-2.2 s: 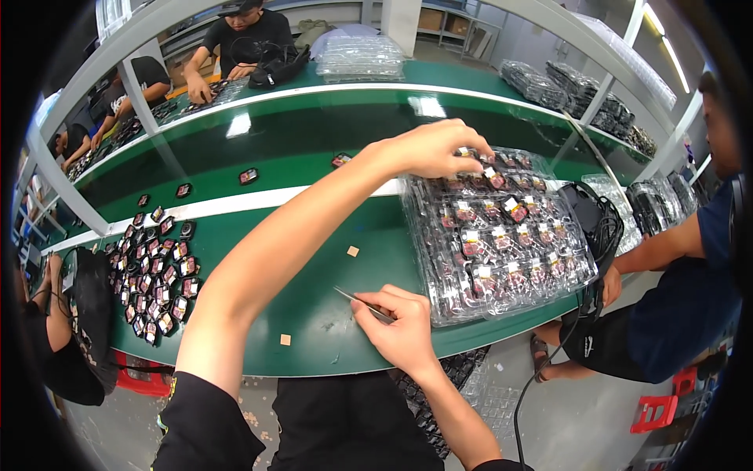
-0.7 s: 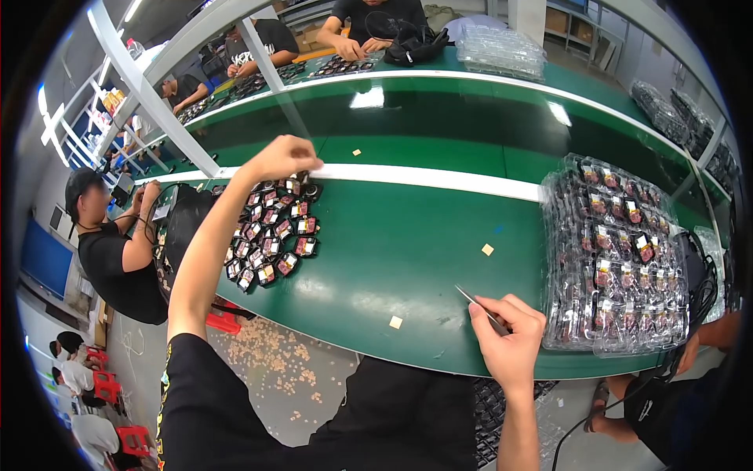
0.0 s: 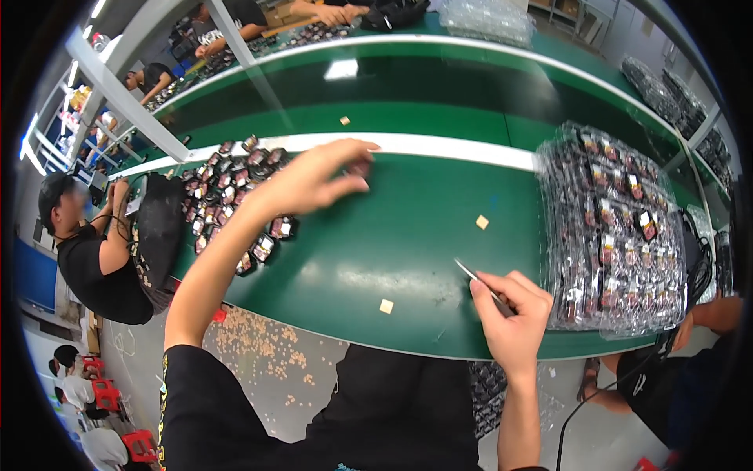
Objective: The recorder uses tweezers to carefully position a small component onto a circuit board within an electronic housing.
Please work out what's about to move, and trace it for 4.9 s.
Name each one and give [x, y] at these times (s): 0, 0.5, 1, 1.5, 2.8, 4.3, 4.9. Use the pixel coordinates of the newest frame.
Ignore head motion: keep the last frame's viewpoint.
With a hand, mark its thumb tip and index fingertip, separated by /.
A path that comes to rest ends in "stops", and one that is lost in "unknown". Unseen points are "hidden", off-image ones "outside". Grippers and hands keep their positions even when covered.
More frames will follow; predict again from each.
metal tweezers: [485, 288] [482, 289] [469, 294] [469, 292] [469, 295] [471, 279] [466, 281]
black watch housing with red circuit board: [356, 168] [403, 235] [427, 276] [428, 274] [425, 276] [614, 203] [618, 212]
left hand: [362, 187]/[377, 152] [389, 254]/[400, 217] [408, 302]/[429, 260] [408, 307]/[430, 257] [409, 304]/[428, 261] [594, 219]/[615, 187] [586, 254]/[599, 234]
right hand: [476, 284]/[481, 274] [475, 286]/[480, 274] [466, 294]/[467, 284] [467, 292]/[465, 280] [463, 293]/[460, 281] [466, 278]/[467, 268] [461, 280]/[463, 271]

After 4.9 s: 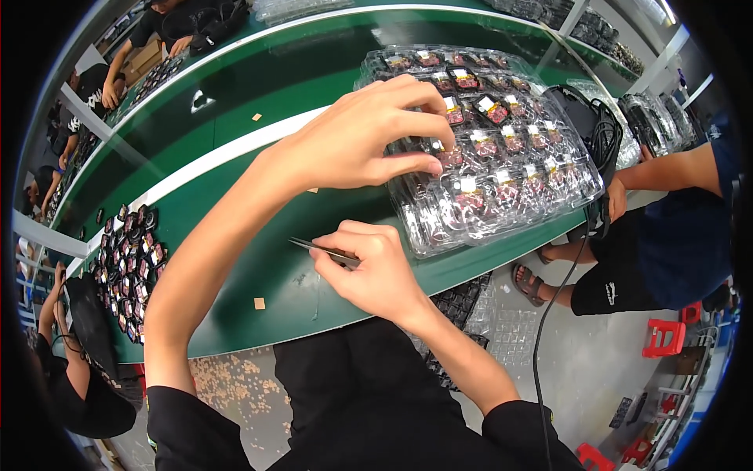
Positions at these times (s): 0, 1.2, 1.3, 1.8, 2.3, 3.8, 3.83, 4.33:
metal tweezers: [325, 250] [334, 253] [331, 254] [336, 251] [345, 244] [335, 255] stops
black watch housing with red circuit board: [449, 114] [432, 107] [432, 107] [432, 107] [432, 107] hidden hidden hidden
black watch housing with red circuit board: hidden hidden hidden [141, 216] [241, 222] [296, 259] stops
left hand: [433, 172]/[441, 146] [167, 198]/[157, 187] [160, 207]/[150, 201] [150, 220]/[150, 202] [235, 232]/[243, 205] [290, 290]/[296, 239] stops
right hand: [319, 251]/[318, 242] [326, 252]/[323, 242] [326, 253]/[324, 243] [329, 250]/[327, 240] [337, 245]/[338, 235] [331, 256]/[325, 247] stops

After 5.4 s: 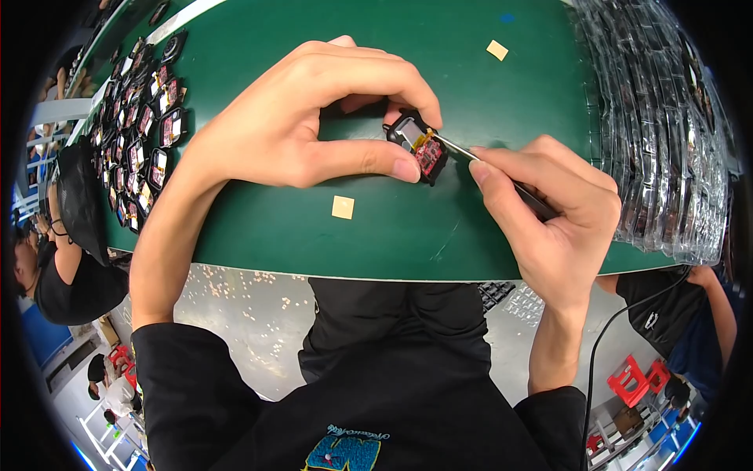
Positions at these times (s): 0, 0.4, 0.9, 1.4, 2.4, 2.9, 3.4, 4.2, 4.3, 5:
left hand: [395, 187]/[430, 122] [396, 185]/[425, 127] [393, 187]/[423, 126] [382, 190]/[413, 122] [383, 191]/[408, 118] [381, 193]/[407, 121] [367, 190]/[414, 120] [371, 201]/[404, 110] [373, 199]/[404, 111] [385, 192]/[404, 111]

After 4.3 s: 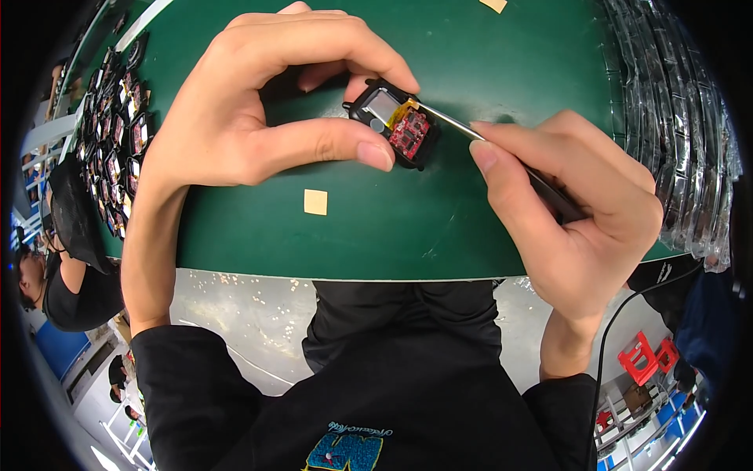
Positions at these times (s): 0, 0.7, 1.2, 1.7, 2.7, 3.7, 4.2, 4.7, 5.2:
metal tweezers: [500, 157] [504, 152] [494, 154] [496, 153] [495, 157] [499, 167] [521, 136] [507, 124] [508, 132]
black watch housing with red circuit board: [393, 122] [395, 119] [395, 118] [396, 116] [389, 126] [386, 130] [381, 104] hidden hidden
left hand: [353, 189]/[383, 81] [365, 180]/[383, 81] [363, 179]/[379, 79] [374, 184]/[394, 77] [350, 189]/[385, 86] [357, 186]/[390, 101] [367, 139]/[387, 72] unknown
right hand: [493, 157]/[489, 131] [496, 150]/[489, 127] [483, 146]/[477, 127] [489, 151]/[491, 118] [485, 155]/[477, 133] [486, 165]/[480, 144] [506, 125]/[510, 100] [500, 118]/[497, 97] [493, 122]/[497, 97]

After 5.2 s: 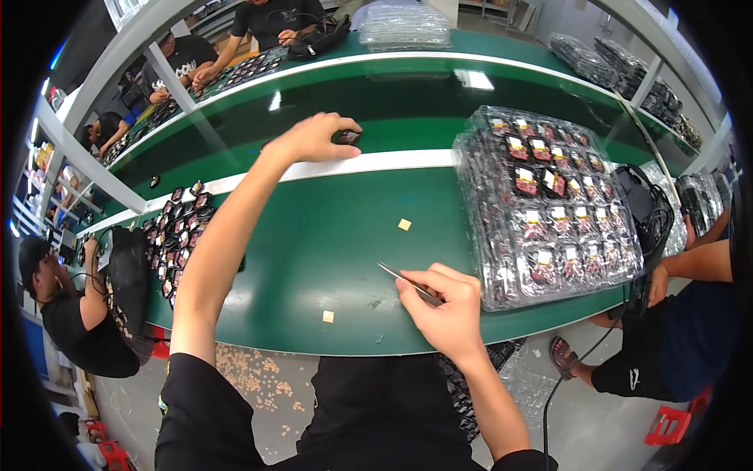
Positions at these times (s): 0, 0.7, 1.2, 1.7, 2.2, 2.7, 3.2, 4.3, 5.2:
metal tweezers: [409, 284] [413, 287] [415, 288] [406, 299] [405, 297] [400, 295] [403, 298] hidden [400, 302]
black watch housing with red circuit board: [348, 137] [358, 213] [333, 262] [358, 290] [359, 287] [361, 288] [356, 291] stops
left hand: [350, 153]/[353, 131] [369, 226]/[354, 210] [333, 297]/[348, 243] [349, 319]/[366, 278] [348, 321]/[362, 273] [346, 318]/[357, 271] [341, 324]/[357, 276] [343, 318]/[351, 278] [344, 319]/[352, 279]
right hand: [401, 280]/[403, 270] [405, 285]/[406, 275] [408, 287]/[411, 275] [407, 299]/[404, 289] [403, 300]/[397, 285] [403, 298]/[393, 281] [401, 301]/[393, 290] unknown

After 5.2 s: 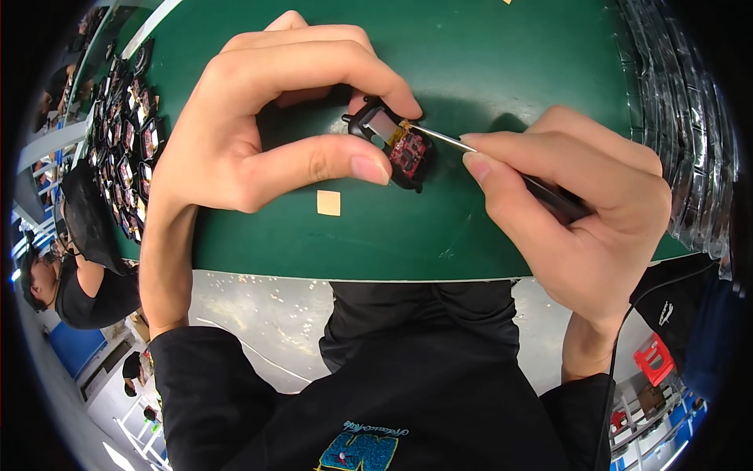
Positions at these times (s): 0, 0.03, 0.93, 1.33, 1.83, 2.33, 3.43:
metal tweezers: [497, 165] [498, 166] [535, 148] [529, 132] [522, 125] [513, 128] [542, 140]
black watch housing with red circuit board: [392, 142] [393, 144] [393, 125] hidden hidden hidden hidden
black watch housing with red circuit board: hidden hidden hidden hidden hidden outside [400, 37]
left hand: [370, 208]/[379, 105] [372, 210]/[381, 106] [378, 161]/[400, 87] unknown
right hand: [492, 162]/[479, 140] [493, 164]/[480, 142] [516, 136]/[521, 109] [508, 119]/[507, 90] [507, 118]/[506, 96] [498, 127]/[499, 98] [525, 135]/[533, 105]

